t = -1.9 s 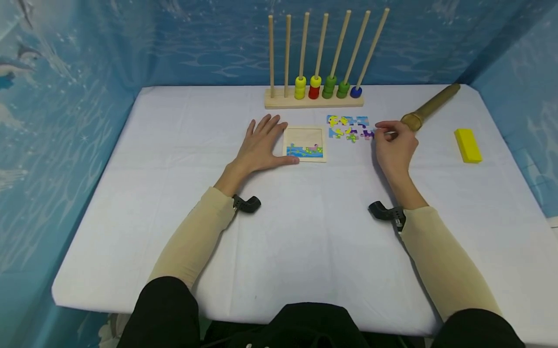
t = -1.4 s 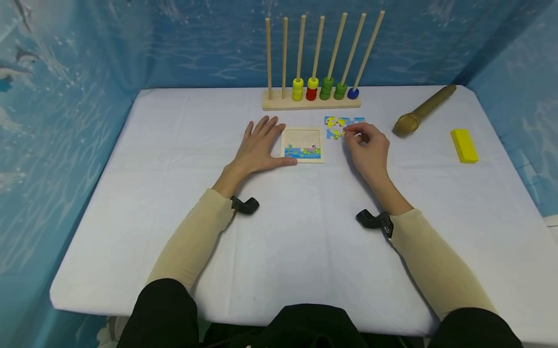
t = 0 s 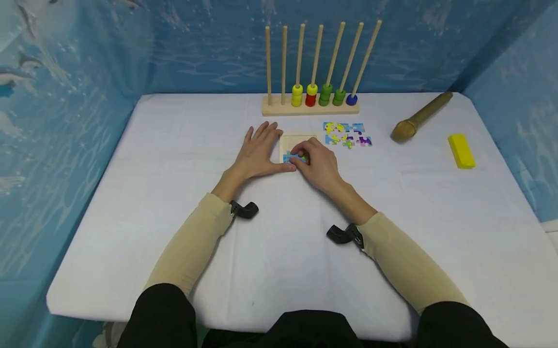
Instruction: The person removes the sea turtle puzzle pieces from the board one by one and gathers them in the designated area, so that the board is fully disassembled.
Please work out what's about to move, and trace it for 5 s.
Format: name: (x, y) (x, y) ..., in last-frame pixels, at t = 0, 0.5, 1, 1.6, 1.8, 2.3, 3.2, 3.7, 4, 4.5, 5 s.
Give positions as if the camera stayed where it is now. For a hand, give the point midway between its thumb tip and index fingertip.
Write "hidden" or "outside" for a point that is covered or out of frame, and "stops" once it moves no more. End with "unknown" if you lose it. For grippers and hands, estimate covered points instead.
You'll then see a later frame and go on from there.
blue water corner puzzle piece: (289, 159) (289, 159) (288, 158) (288, 158) (288, 158) (289, 157) (288, 156) (298, 152) (334, 154) (333, 157) hidden
right hand: (300, 156) (301, 157) (303, 154) (302, 154) (301, 155) (301, 157) (300, 156) (313, 146) (348, 147) (349, 149) (332, 147)

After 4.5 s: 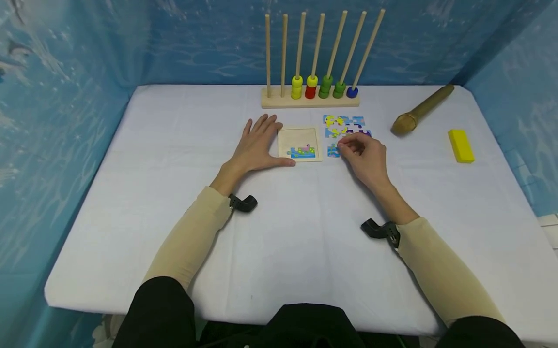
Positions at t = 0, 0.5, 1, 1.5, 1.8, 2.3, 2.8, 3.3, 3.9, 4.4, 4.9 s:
blue and green edge puzzle piece: (297, 153) (297, 153) (297, 153) (297, 153) (297, 154) (295, 173) (295, 173) (296, 172) (331, 156) (357, 155) (357, 158)
right hand: (349, 144) (332, 141) (310, 143) (312, 145) (313, 146) (309, 147) (305, 172) (307, 172) (343, 157) (373, 152) (371, 158)

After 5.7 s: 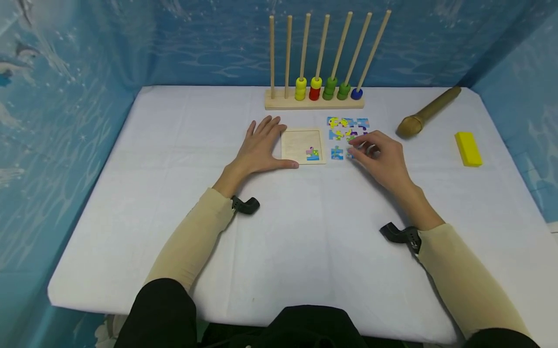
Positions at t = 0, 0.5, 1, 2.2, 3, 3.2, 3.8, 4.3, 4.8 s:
pink, green and blue corner puzzle piece: (313, 154) (313, 154) (313, 153) (375, 153) stops
right hand: (360, 148) (324, 154) (324, 154) (391, 145) stops

